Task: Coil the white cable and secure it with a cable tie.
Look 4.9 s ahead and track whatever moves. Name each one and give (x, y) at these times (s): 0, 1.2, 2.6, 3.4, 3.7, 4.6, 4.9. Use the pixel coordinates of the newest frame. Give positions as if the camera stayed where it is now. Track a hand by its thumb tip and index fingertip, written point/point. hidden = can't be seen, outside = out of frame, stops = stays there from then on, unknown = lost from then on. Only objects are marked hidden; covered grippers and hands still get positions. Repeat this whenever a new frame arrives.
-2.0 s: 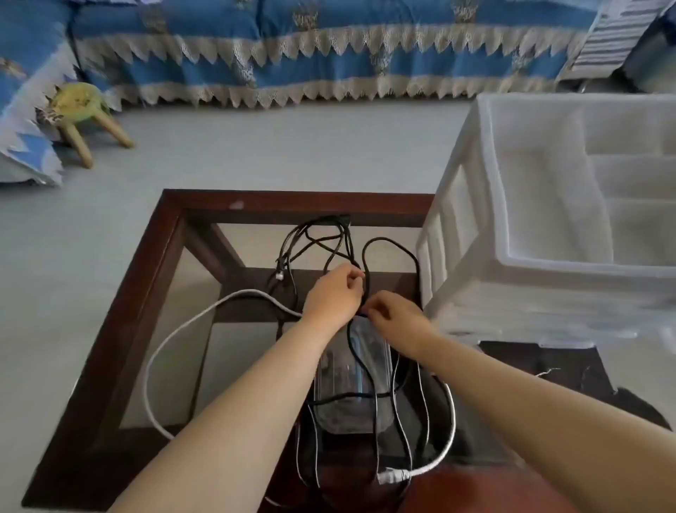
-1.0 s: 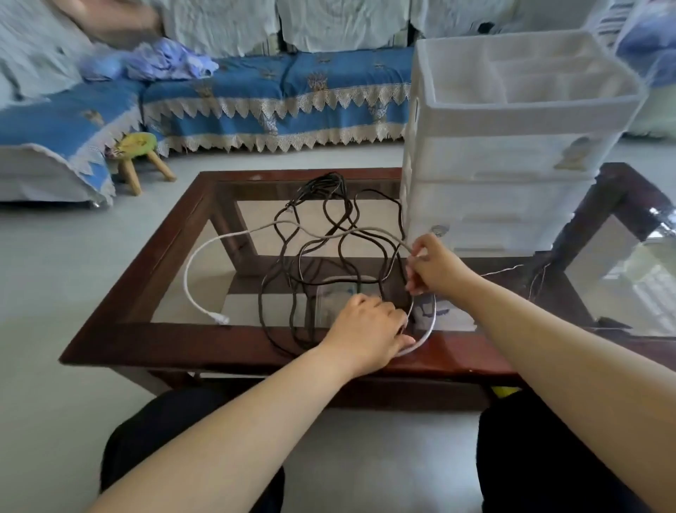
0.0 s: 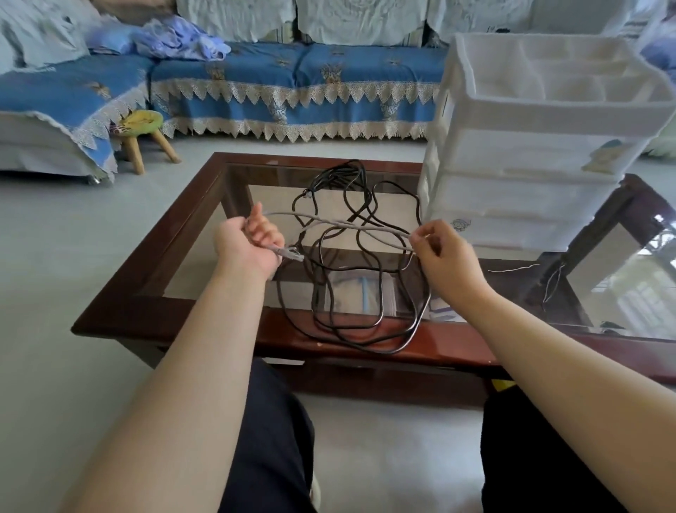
white network cable: (343, 223) (420, 264) (364, 215) (380, 260) (376, 296) (395, 236) (355, 234)
left hand: (256, 221)/(263, 205) (409, 217)/(411, 244) (318, 190)/(338, 205) (386, 211)/(406, 235) (411, 226)/(417, 253) (359, 204)/(372, 219) (319, 199)/(333, 208)
right hand: (411, 233)/(411, 239) (422, 209)/(440, 236) (422, 222)/(426, 224) (389, 269)/(403, 262) (398, 263)/(411, 243) (422, 226)/(428, 231) (418, 225)/(421, 209)

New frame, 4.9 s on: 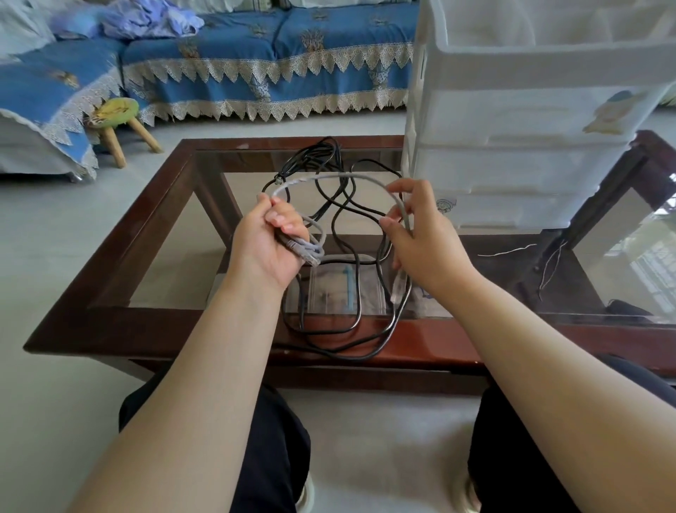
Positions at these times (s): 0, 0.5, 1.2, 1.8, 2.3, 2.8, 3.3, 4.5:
white network cable: (315, 227) (315, 216) (363, 238) (394, 283) (426, 275) (432, 258) (412, 258) (409, 289)
white twist tie: (507, 252) (507, 252) (507, 252) (507, 252) (507, 252) (498, 249) (490, 247) (416, 271)
left hand: (270, 190)/(281, 200) (274, 184)/(283, 191) (349, 209)/(375, 229) (379, 218)/(384, 244) (424, 220)/(438, 247) (421, 207)/(417, 241) (399, 211)/(395, 245) (417, 216)/(408, 249)
right hand: (385, 213)/(387, 194) (373, 228)/(374, 233) (354, 231)/(353, 252) (380, 210)/(387, 219) (439, 196)/(449, 220) (468, 195)/(451, 215) (502, 253)/(511, 244) (405, 245)/(412, 219)

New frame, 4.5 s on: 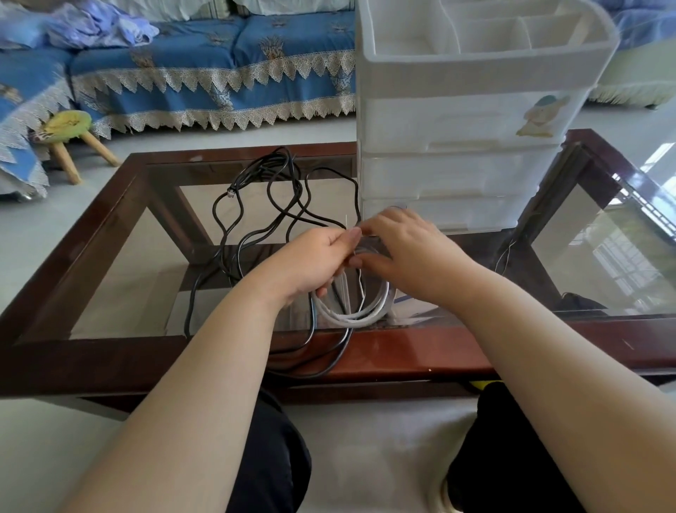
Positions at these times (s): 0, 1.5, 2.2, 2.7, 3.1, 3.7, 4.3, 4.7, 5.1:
white network cable: (356, 301) (398, 299) (414, 294) (428, 231) (382, 218) (366, 218) (393, 262) (404, 255) (394, 232)
white twist tie: (360, 283) (375, 244) (400, 229) (395, 238) (372, 232) (351, 256) (398, 236) (415, 237) (442, 223)
left hand: (359, 226)/(352, 261) (381, 248)/(375, 240) (417, 244)/(404, 233) (390, 226)/(371, 229) (362, 225)/(342, 223) (350, 249)/(341, 235) (388, 229)/(362, 237) (412, 225)/(387, 220) (389, 222)/(395, 222)
right hand: (349, 256)/(357, 229) (383, 264)/(412, 254) (403, 258)/(419, 260) (394, 235)/(384, 272) (378, 234)/(356, 268) (359, 277)/(361, 244) (391, 210)/(375, 247) (414, 179)/(374, 237) (407, 218)/(430, 220)

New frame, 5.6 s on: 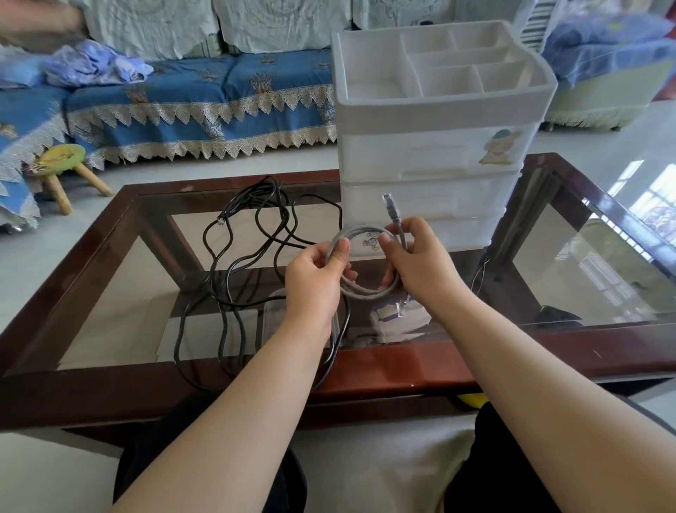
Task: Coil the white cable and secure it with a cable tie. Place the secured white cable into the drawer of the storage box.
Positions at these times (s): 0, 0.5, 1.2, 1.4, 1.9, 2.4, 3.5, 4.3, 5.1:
white network cable: (367, 261) (353, 251) (299, 247) (303, 252) (297, 246) (328, 236) (438, 248) (429, 242) (403, 240)
translucent plastic drawer with gray cartoon sticker: (438, 233) (438, 233) (414, 232) (414, 232) (427, 251) (436, 259) stops
left hand: (345, 235)/(350, 248) (341, 240)/(348, 247) (287, 232)/(294, 238) (291, 234)/(301, 240) (287, 233)/(299, 239) (322, 240)/(325, 230) (419, 259)/(435, 247) (418, 242)/(415, 236) (398, 150)/(377, 108)
right hand: (382, 232)/(388, 231) (387, 208)/(380, 232) (418, 197)/(417, 225) (419, 195)/(418, 226) (427, 202)/(425, 239) (399, 237)/(398, 255) (447, 230)/(445, 234) (435, 250)/(429, 232) (427, 248)/(426, 240)

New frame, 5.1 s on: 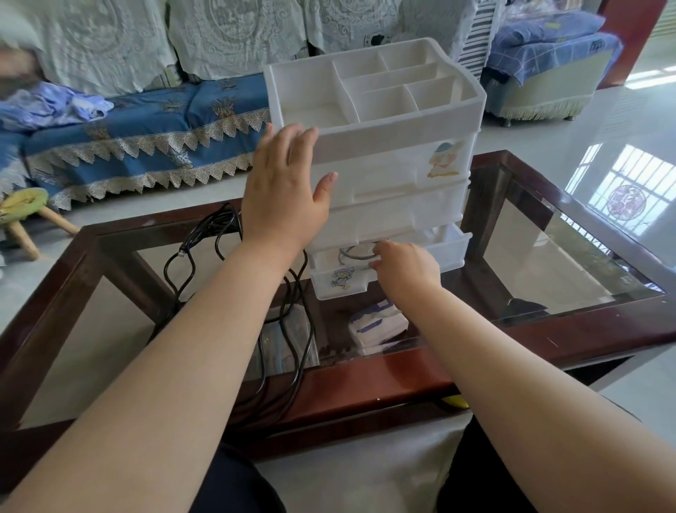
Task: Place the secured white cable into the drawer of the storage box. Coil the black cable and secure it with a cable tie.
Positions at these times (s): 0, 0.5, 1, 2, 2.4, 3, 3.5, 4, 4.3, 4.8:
black network cable: (206, 249) (206, 249) (227, 281) (245, 320) (232, 342) (236, 382) (210, 408) (214, 470) (192, 511) outside
translucent plastic drawer with gray cartoon sticker: (391, 267) (384, 252) stops
left hand: (330, 171)/(307, 133) (332, 178)/(309, 127) (291, 307)/(275, 285) (272, 325)/(274, 341) (181, 303)/(166, 308) (181, 287)/(196, 290) (118, 259)/(116, 279) (71, 298)/(63, 299) (156, 270)/(168, 292) (233, 291)/(228, 326)
right hand: (382, 259)/(381, 251) (369, 261)/(377, 251) (291, 311)/(308, 294) (247, 277)/(277, 282) (254, 329)/(283, 331) (226, 298)/(242, 288) (200, 261)/(229, 256) (223, 330)/(233, 331) (210, 363)/(226, 383) (209, 318)/(269, 319)

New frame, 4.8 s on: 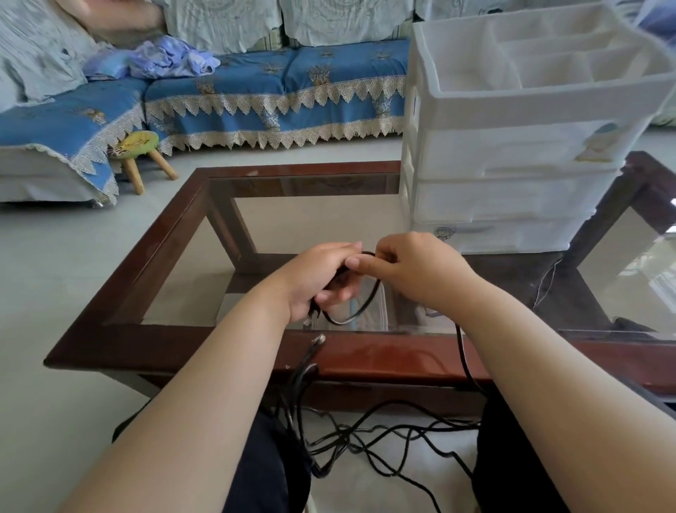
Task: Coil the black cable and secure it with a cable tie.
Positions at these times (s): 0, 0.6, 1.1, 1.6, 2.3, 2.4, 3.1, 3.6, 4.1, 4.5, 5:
black network cable: (359, 428) (372, 417) (370, 421) (369, 429) (398, 434) (400, 433) (418, 419) stops
left hand: (361, 241)/(358, 271) (365, 219)/(370, 259) (346, 210)/(338, 239) (255, 205)/(259, 213) (344, 223)/(353, 253) (353, 226)/(359, 259) (387, 257)/(378, 276) (366, 233)/(359, 277) (374, 236)/(374, 278) (379, 240)/(383, 272) (373, 232)/(384, 256)
right hand: (345, 260)/(389, 275) (377, 219)/(395, 253) (395, 221)/(405, 260) (379, 284)/(385, 277) (364, 304)/(375, 314) (361, 303)/(372, 315) (376, 256)/(392, 258) (380, 239)/(375, 274) (381, 239)/(392, 267) (376, 233)/(389, 265) (395, 218)/(398, 248)

